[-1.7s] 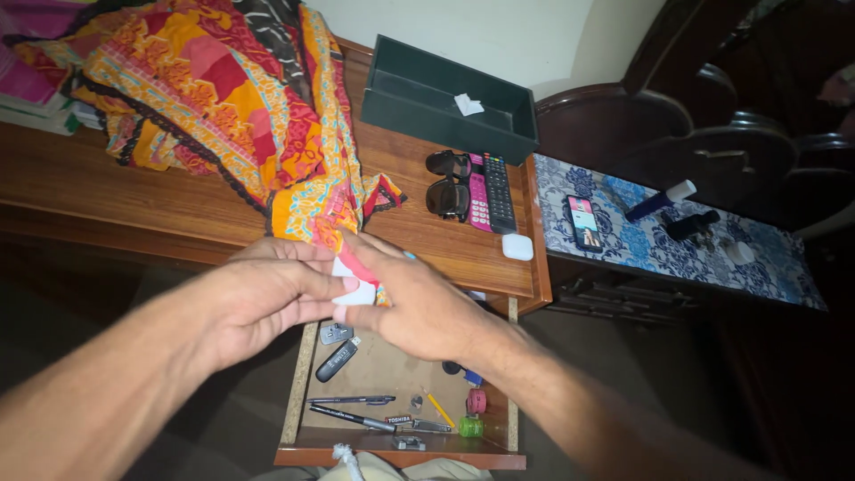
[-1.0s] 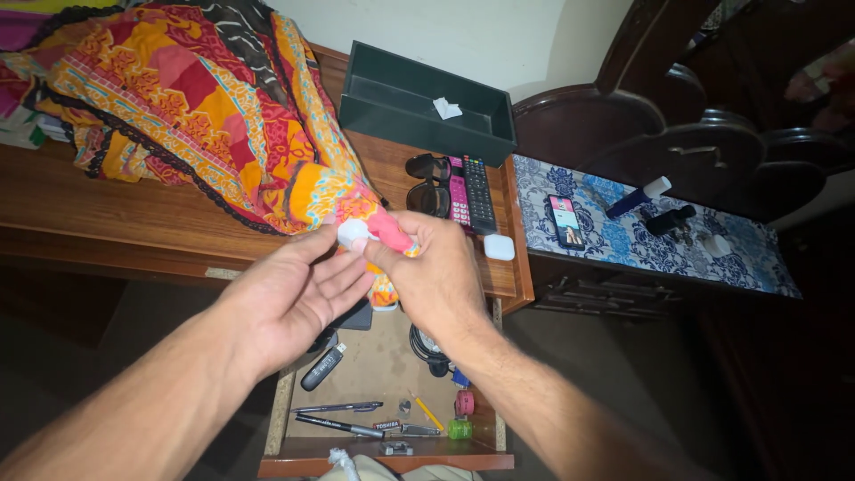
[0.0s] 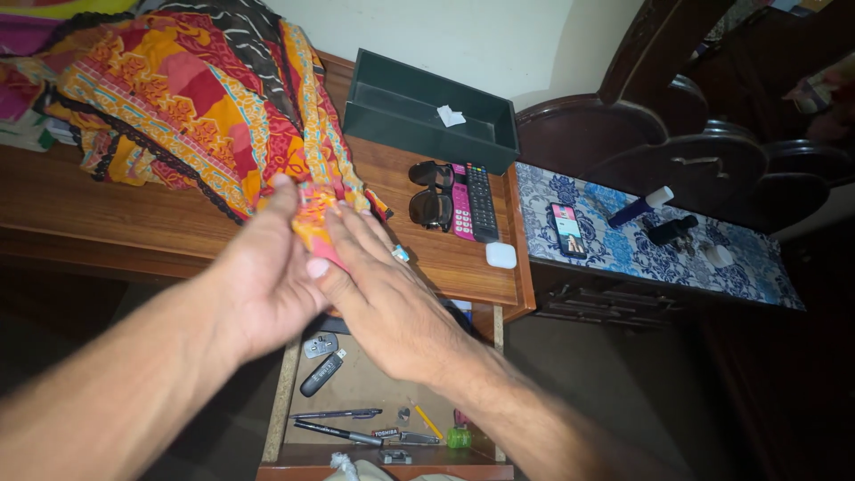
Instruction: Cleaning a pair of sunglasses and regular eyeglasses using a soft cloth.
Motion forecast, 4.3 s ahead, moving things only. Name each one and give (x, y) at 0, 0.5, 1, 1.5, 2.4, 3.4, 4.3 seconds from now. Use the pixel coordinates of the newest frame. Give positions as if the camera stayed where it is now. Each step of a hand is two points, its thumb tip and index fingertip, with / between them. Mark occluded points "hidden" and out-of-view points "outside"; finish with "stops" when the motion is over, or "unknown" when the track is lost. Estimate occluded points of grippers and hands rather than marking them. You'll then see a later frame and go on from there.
orange and red patterned cloth: (207, 107) (208, 109) (208, 105) (215, 106) (237, 144) stops
white earbud case with dark slot: (341, 261) (335, 273) (339, 287) (343, 298) (350, 313) (425, 370) (411, 385)
left hand: (284, 178)/(352, 201) (301, 190)/(363, 231) (286, 165)/(366, 209) (272, 152)/(360, 199) (344, 306)/(346, 295) (304, 366)/(312, 374) (355, 324)/(362, 335)
right hand: (321, 265)/(334, 214) (346, 257)/(342, 244) (351, 266)/(342, 247) (358, 274)/(348, 252) (413, 250)/(409, 258) (433, 372)/(437, 376) (502, 266)/(517, 232)

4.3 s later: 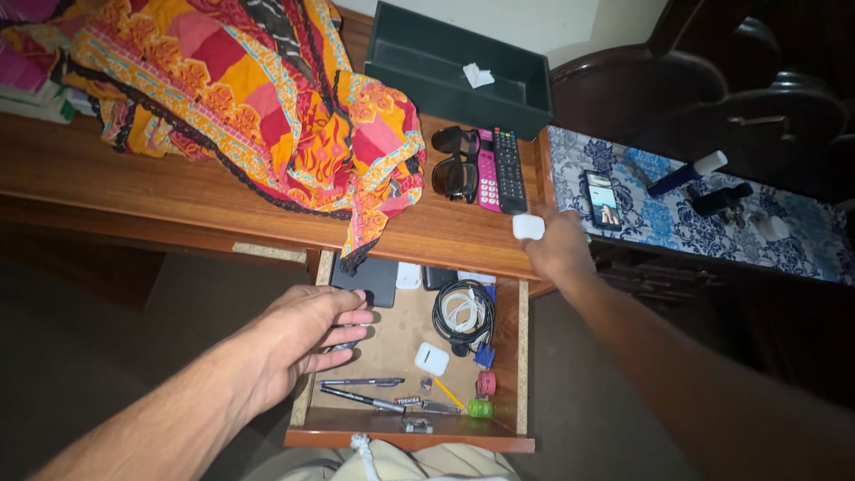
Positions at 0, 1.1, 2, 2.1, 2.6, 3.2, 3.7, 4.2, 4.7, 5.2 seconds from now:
plain white earbud case: (528, 227) (332, 278) (298, 303) (309, 297) (338, 295) (360, 259) (395, 227) (437, 226) (414, 237) (345, 246)
white earbud: hidden hidden hidden hidden hidden hidden (473, 238) (460, 224) stops
white earbud: hidden hidden hidden hidden hidden hidden hidden hidden (451, 220) (429, 199)
left hand: (361, 298)/(370, 309) (327, 251)/(345, 259) (336, 252)/(352, 278) (365, 272)/(371, 280) (382, 310)/(393, 265) (390, 300)/(391, 249) (404, 267)/(381, 236) (434, 273)/(410, 237) (414, 284)/(397, 237) (364, 267)/(352, 242)
right hand: (523, 243)/(542, 206) (369, 273)/(379, 279) (347, 286)/(351, 280) (362, 281)/(363, 278) (398, 265)/(393, 284) (395, 263)/(397, 270) (481, 230)/(488, 244) (446, 229)/(451, 245) (456, 213)/(456, 229) (409, 228)/(409, 229)

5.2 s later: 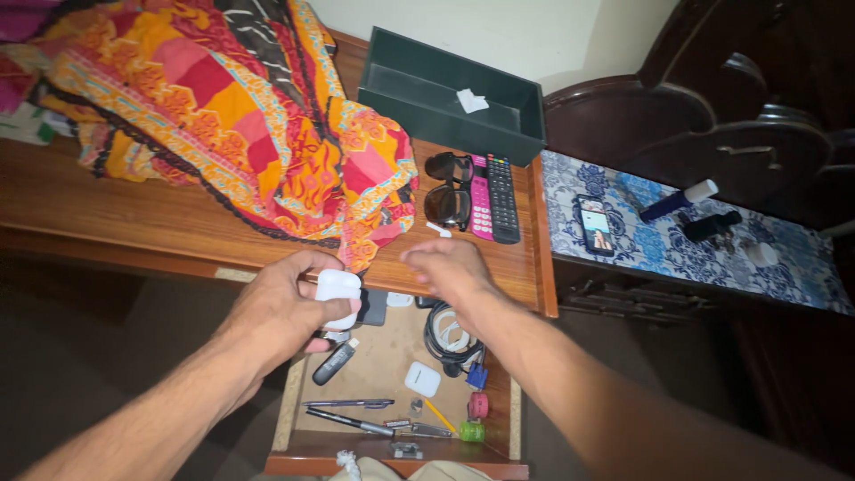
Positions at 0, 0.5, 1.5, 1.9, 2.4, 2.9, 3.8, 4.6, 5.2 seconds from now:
orange and red patterned cloth: (234, 114) (231, 116) (181, 99) (188, 96) (189, 95) (181, 93) (178, 93) (174, 92) (194, 101)
plain white earbud case: (338, 297) (295, 273) (306, 244) (307, 231) (301, 228) (308, 213) (301, 205) (321, 235) (275, 189)
left hand: (358, 303)/(347, 275) (296, 263)/(304, 266) (294, 224)/(310, 226) (290, 215)/(309, 221) (279, 194)/(308, 206) (284, 180)/(316, 198) (271, 177)/(300, 195) (311, 201)/(322, 218) (254, 164)/(286, 180)
right hand: (406, 257)/(405, 258) (361, 220)/(372, 210) (321, 251)/(315, 218) (310, 243)/(312, 234) (292, 247)/(302, 202) (287, 230)/(302, 191) (336, 188)/(339, 203) (336, 241)/(330, 226) (344, 267)/(371, 224)

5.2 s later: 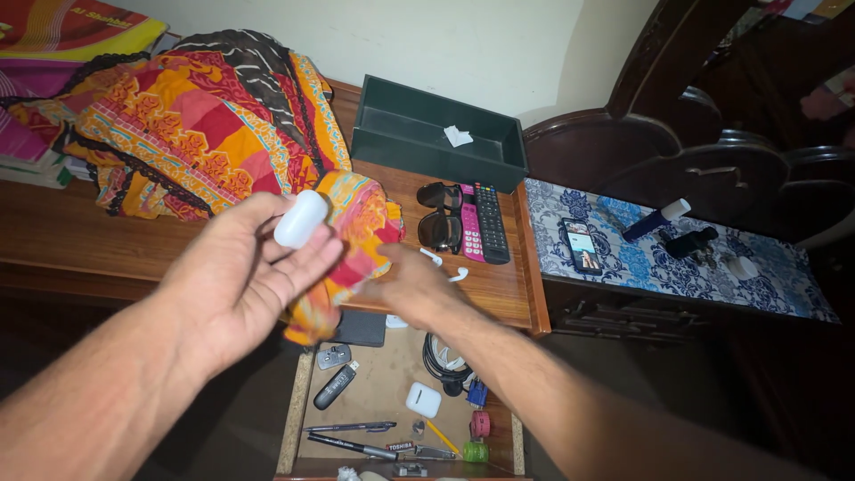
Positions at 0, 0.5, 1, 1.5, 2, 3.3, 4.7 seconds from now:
plain white earbud case: (301, 219) (368, 289) (384, 291) (397, 282) (412, 290) (421, 302) (383, 308)
white earbud: (460, 274) (464, 278) (459, 290) (472, 309) (462, 282) (452, 281) hidden
white earbud: (432, 257) (432, 257) (432, 257) (432, 257) (432, 257) (432, 257) (453, 296)
left hand: (282, 198)/(309, 211) (378, 254)/(382, 275) (388, 259)/(396, 279) (398, 241)/(408, 265) (424, 243)/(425, 277) (428, 247)/(431, 292) (382, 257)/(391, 289)
right hand: (360, 290)/(382, 248) (471, 281)/(461, 269) (460, 299)/(467, 288) (491, 313)/(479, 306) (472, 281)/(458, 279) (451, 297)/(445, 293) (453, 311)/(452, 299)

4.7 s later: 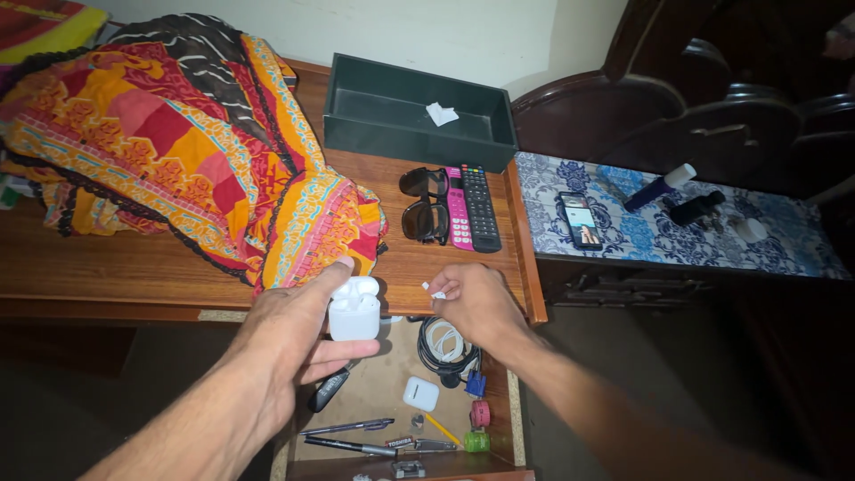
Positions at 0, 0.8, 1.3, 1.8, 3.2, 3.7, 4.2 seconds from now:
orange and red patterned cloth: (180, 140) (180, 140) (180, 140) (180, 140) (180, 159) (146, 157) (135, 160)
plain white earbud case: (354, 313) (377, 312) (375, 313) (380, 323) (240, 318) (321, 253) (322, 277)
white earbud: (434, 291) (405, 300) (388, 294) (383, 306) hidden hidden hidden
left hand: (348, 259)/(363, 291) (382, 268)/(382, 296) (376, 264)/(377, 296) (377, 269)/(382, 303) (227, 267)/(257, 289) (315, 229)/(337, 226) (308, 249)/(329, 254)
right hand: (437, 306)/(436, 293) (421, 284)/(410, 271) (387, 302)/(388, 291) (386, 307)/(389, 301) (378, 234)/(381, 228) (326, 265)/(320, 217) (310, 307)/(318, 221)

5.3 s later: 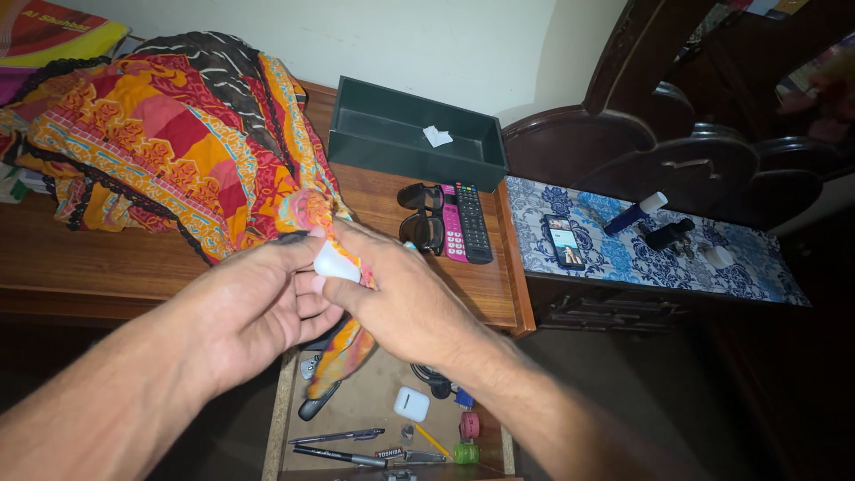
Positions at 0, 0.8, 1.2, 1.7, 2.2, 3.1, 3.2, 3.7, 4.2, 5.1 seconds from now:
plain white earbud case: (335, 263) (336, 252) (334, 238) (337, 253) (341, 267) (312, 260) (305, 263) (340, 286) (331, 268) (323, 260)
left hand: (319, 239)/(337, 250) (311, 223)/(332, 235) (311, 209)/(331, 228) (316, 223)/(335, 244) (343, 239)/(351, 260) (310, 219)/(326, 234) (312, 215)/(321, 235) (330, 261)/(350, 267) (314, 261)/(334, 260) (306, 251)/(333, 255)
right hand: (323, 283)/(320, 214) (324, 267)/(312, 213) (334, 257)/(318, 208) (325, 269)/(317, 221) (315, 307)/(327, 239) (349, 268)/(359, 258) (358, 247)/(365, 240) (321, 311)/(329, 234) (347, 265)/(346, 246) (329, 261)/(322, 236)

